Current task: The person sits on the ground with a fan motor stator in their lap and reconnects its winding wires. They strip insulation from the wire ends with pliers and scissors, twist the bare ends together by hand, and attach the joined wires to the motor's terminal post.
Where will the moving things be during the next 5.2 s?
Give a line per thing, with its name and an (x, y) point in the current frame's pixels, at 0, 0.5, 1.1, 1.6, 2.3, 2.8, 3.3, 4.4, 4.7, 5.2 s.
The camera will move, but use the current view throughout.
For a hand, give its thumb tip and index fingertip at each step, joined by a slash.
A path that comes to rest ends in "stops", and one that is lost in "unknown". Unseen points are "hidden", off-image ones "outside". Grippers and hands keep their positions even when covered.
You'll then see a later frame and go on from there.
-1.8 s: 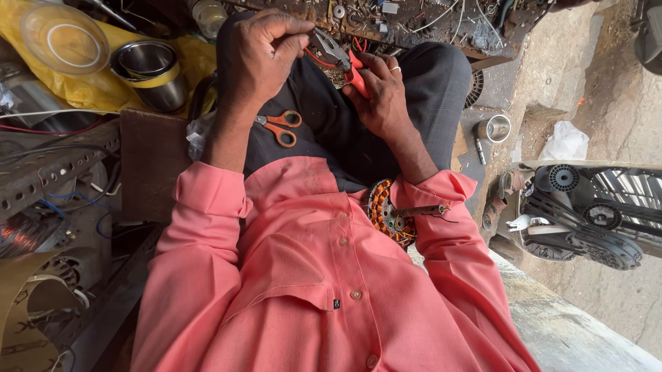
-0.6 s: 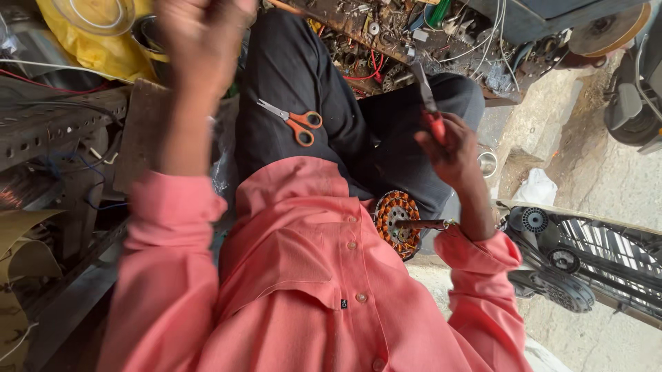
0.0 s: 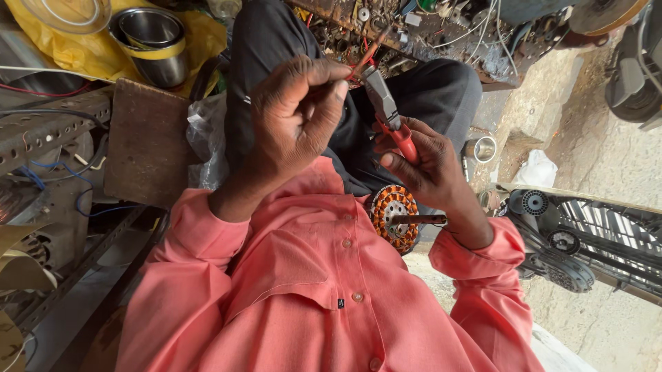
red-handled pliers: (391, 118) (404, 116) (400, 115) (393, 86) (380, 89) (380, 75) (375, 55) (363, 27) (367, 9) outside
red wire with orange sleeve: (360, 65) (371, 74) (374, 74) (377, 49) (367, 41) (366, 33) (366, 14) outside (337, 33) (308, 95)
left hand: (340, 82)/(338, 73) (359, 88)/(357, 78) (375, 94)/(356, 85) (391, 54)/(354, 55) (360, 42)/(357, 41) (362, 36)/(361, 33) (362, 17)/(360, 18) outside outside (324, 39)/(328, 30)
right hand: (382, 159)/(380, 134) (389, 157)/(384, 125) (387, 152)/(384, 133) (393, 108)/(376, 113) (369, 132)/(361, 109) (365, 107)/(365, 96) (357, 76)/(358, 83) (339, 50)/(353, 41) (350, 25)/(372, 17) outside

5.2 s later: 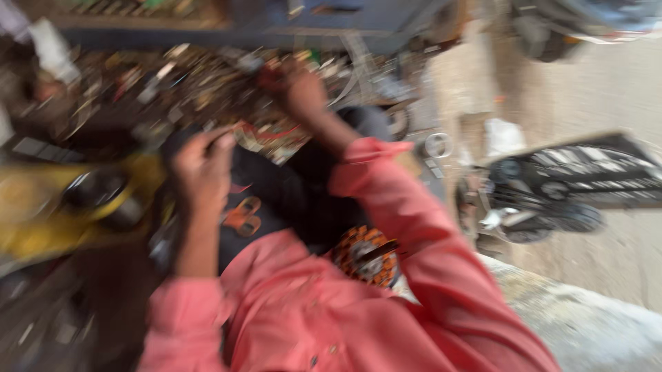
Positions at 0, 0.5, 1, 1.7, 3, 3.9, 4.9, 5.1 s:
red wire with orange sleeve: (237, 186) (273, 168) (272, 166) (285, 169) (282, 172) (279, 171) (296, 182) (268, 173)
left hand: (229, 137)/(231, 128) (272, 165)/(275, 172) (269, 167)/(269, 173) (281, 173)/(283, 177) (284, 177)/(286, 181) (276, 180)/(276, 171) (290, 190)/(282, 199) (270, 186)/(269, 193)
right hand: (258, 82)/(271, 61) (276, 171)/(272, 159) (277, 163)/(273, 158) (298, 152)/(289, 156) (281, 174)/(285, 168) (278, 175)/(274, 165) (365, 89)/(365, 102) (346, 131)/(340, 124)

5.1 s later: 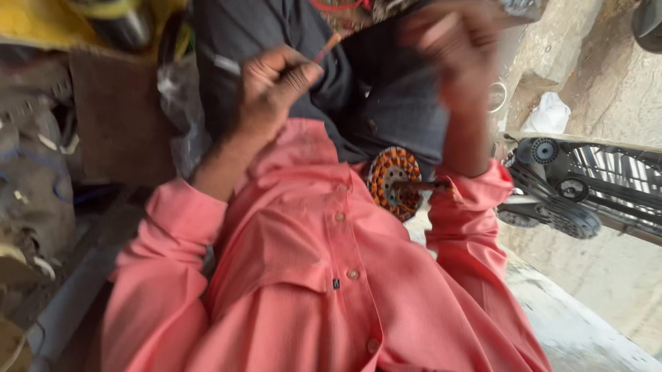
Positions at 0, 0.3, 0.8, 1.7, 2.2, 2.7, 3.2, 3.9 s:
red wire with orange sleeve: (323, 53) (348, 77) (365, 51) (398, 133) (431, 192) (451, 189) (435, 187) (437, 168)
left hand: (319, 71)/(314, 79) (343, 76)/(334, 87) (353, 65)/(339, 81) (373, 136)/(370, 135) (379, 198)/(378, 191) (378, 192)/(399, 185) (380, 193)/(375, 192) (381, 161)/(385, 156)
right hand: (441, 35)/(437, 22) (347, 77)/(345, 71) (392, 23)/(384, 35) (439, 119)/(433, 117) (478, 185)/(493, 181) (494, 186)/(513, 191) (461, 187)/(475, 182) (489, 176)/(506, 170)

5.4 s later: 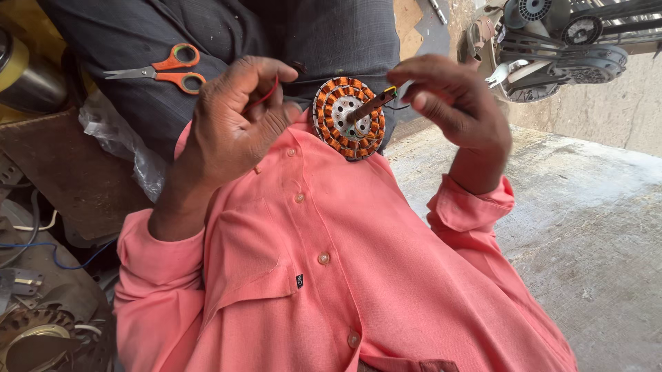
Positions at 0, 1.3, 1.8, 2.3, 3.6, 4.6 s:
red wire with orange sleeve: (269, 91) hidden hidden hidden outside outside
bunch of yellow and green wires: (391, 93) (539, 20) (458, 28) outside (251, 77) (250, 53)
left hand: (295, 109)/(287, 81) (395, 101)/(394, 102) unknown
right hand: (416, 103)/(394, 82) (648, 3)/outside outside outside (267, 9)/(254, 25) (269, 1)/(258, 13)

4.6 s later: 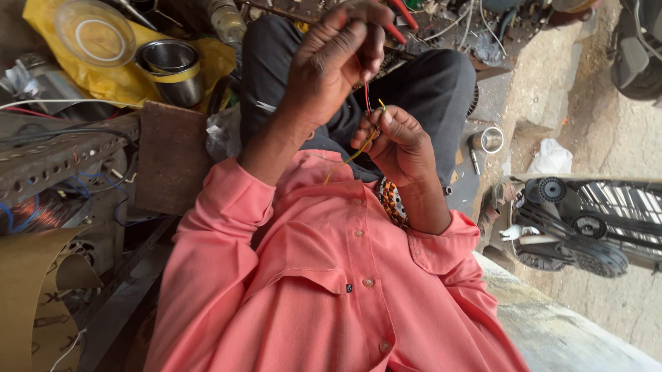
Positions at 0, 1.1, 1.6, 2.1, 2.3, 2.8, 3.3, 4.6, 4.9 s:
red wire with orange sleeve: (366, 93) (350, 67) (363, 83) (376, 100) (381, 107) (378, 126) (404, 123) (411, 147) (408, 144)
bunch of yellow and green wires: (367, 139) (374, 137) (419, 145) (426, 147) (439, 119) (422, 145) (444, 152) (447, 172) (445, 172)
left hand: (352, 18)/(380, 18) (357, 78)/(359, 78) unknown
right hand: (389, 116)/(378, 119) (394, 112)/(380, 107) (451, 125)/(442, 119) (452, 119)/(447, 114) (431, 116)/(430, 99) (403, 131)/(406, 128) (473, 123)/(468, 122) (488, 165)/(481, 156) (485, 165)/(480, 157)

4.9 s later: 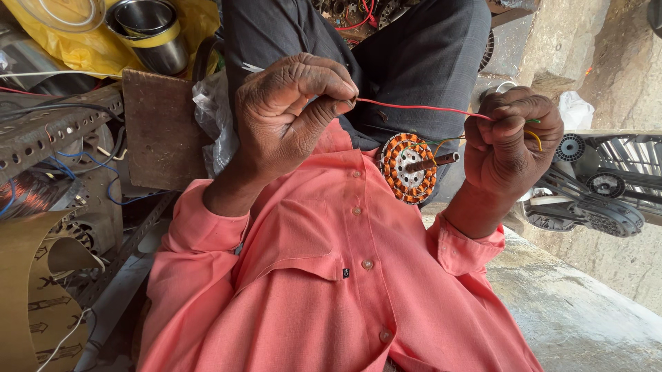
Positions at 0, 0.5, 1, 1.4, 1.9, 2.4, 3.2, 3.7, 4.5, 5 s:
red wire with orange sleeve: (419, 106) (421, 101) (440, 132) (431, 123) (423, 121) (429, 121) (451, 104) (472, 93) (446, 90) (432, 128)
bunch of yellow and green wires: (462, 137) (463, 135) (425, 143) (408, 135) (397, 134) (401, 130) (400, 138) (381, 165) (373, 182) (416, 138)
left hand: (350, 101)/(347, 91) (355, 93)/(346, 81) (385, 142)/(380, 118) (385, 137)/(385, 124) (388, 146)/(391, 129) (359, 125)/(362, 119) (340, 92)/(349, 90) (266, 66)/(257, 48) (357, 134)/(373, 118) (352, 131)/(360, 107)
right hand: (511, 127)/(505, 118) (529, 128)/(513, 115) (403, 130)/(396, 128) (397, 127)/(386, 128) (383, 138)/(379, 135) (392, 121)/(379, 127) (434, 99)/(387, 125) (460, 95)/(435, 137) (436, 96)/(416, 140) (382, 122)/(381, 112)

